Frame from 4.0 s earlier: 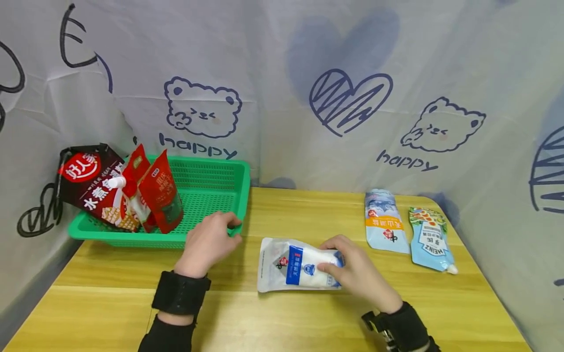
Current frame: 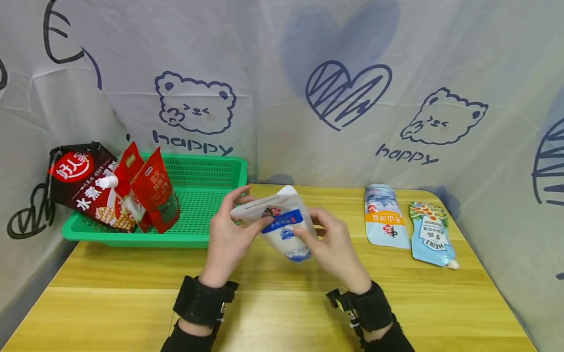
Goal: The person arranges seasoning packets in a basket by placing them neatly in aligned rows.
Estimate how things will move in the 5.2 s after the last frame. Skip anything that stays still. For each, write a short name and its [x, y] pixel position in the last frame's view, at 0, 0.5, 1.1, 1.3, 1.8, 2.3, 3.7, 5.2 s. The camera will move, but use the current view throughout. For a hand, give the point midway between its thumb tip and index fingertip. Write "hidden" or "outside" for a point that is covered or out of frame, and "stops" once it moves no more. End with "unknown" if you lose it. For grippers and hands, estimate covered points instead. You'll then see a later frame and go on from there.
white salt pouch with blue band: [284, 224] [283, 220] [278, 216] [277, 216] [271, 223] [268, 228] [197, 170] [180, 194]
left hand: [261, 202] [270, 208] [266, 211] [264, 211] [256, 207] [254, 210] [184, 154] [168, 177]
right hand: [293, 220] [293, 217] [286, 219] [284, 222] [282, 228] [280, 231] [247, 218] [239, 218]

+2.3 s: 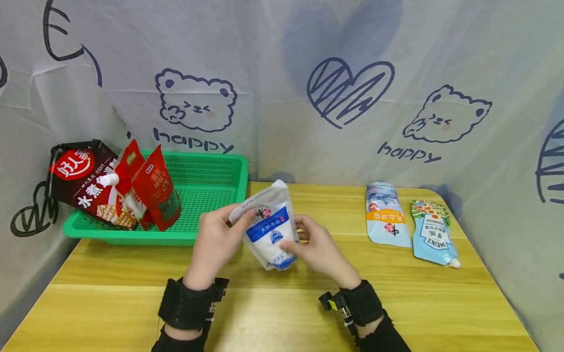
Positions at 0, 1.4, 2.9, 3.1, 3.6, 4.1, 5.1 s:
white salt pouch with blue band: [269, 227] [197, 169] [180, 192] stops
left hand: [255, 208] [185, 152] [169, 175] [168, 176] [167, 176] [210, 190] [241, 212]
right hand: [281, 229] [248, 216] [240, 216] [240, 216] [241, 216] [261, 204] [332, 180]

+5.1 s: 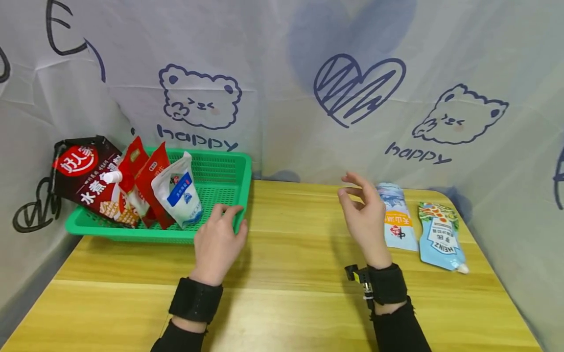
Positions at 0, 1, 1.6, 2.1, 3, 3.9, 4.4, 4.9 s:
light blue salt pouch with orange band: [397, 217] [397, 217] [388, 216] [384, 216] [374, 209] [343, 193] [312, 203] [291, 216]
left hand: [244, 212] [244, 212] [244, 212] [244, 212] [244, 213] [244, 213] [254, 206] [270, 185]
right hand: [338, 182] [395, 205] [392, 214] [389, 212] [379, 203] [352, 186] [324, 193] [303, 203]

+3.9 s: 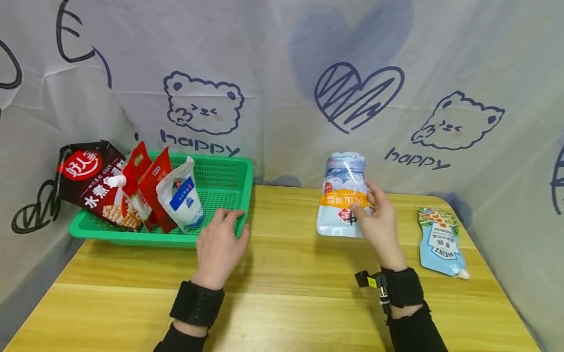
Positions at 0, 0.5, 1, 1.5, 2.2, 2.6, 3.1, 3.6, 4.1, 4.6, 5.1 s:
light blue salt pouch with orange band: [344, 196] [314, 205] [292, 217] [289, 222] [285, 214] [285, 214] [297, 219] [296, 226] [294, 220] [292, 205] [293, 204]
left hand: [246, 217] [256, 210] [272, 189] [270, 194] [263, 190] [265, 191] [269, 194] [271, 197] [268, 194] [256, 187] [258, 188]
right hand: [352, 190] [324, 197] [305, 207] [299, 211] [299, 210] [298, 215] [308, 218] [307, 224] [312, 213] [314, 203] [310, 209]

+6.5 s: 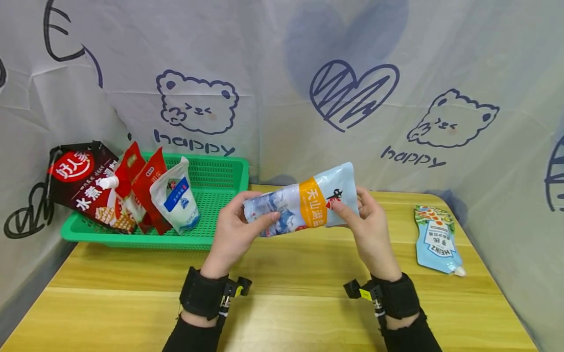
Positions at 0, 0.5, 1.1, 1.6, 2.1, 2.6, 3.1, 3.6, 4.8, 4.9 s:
light blue salt pouch with orange band: [301, 204] [302, 192] [311, 193] [308, 201] [291, 232] [289, 246] [288, 244] [275, 216] [198, 180] [197, 182]
left hand: [271, 206] [273, 201] [280, 205] [276, 201] [274, 205] [275, 225] [273, 227] [262, 203] [189, 167] [188, 169]
right hand: [331, 194] [315, 198] [316, 200] [312, 208] [297, 226] [295, 236] [294, 233] [290, 213] [244, 213] [243, 214]

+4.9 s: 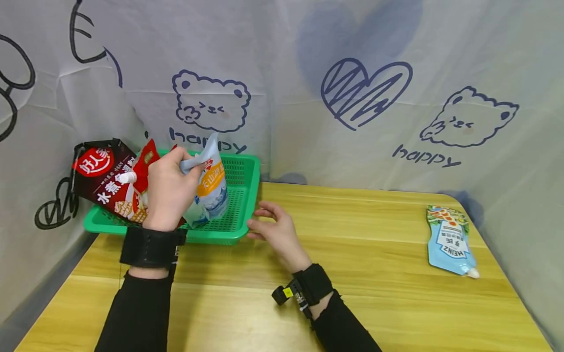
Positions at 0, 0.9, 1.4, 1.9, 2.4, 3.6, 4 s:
light blue salt pouch with orange band: [210, 179] [214, 192] [214, 194] [214, 193] [209, 191] stops
left hand: [202, 166] [206, 180] [208, 181] [211, 173] [243, 202] [252, 218] [251, 218]
right hand: [254, 210] [252, 212] [252, 213] [261, 207] [287, 198] [406, 203] [445, 220]

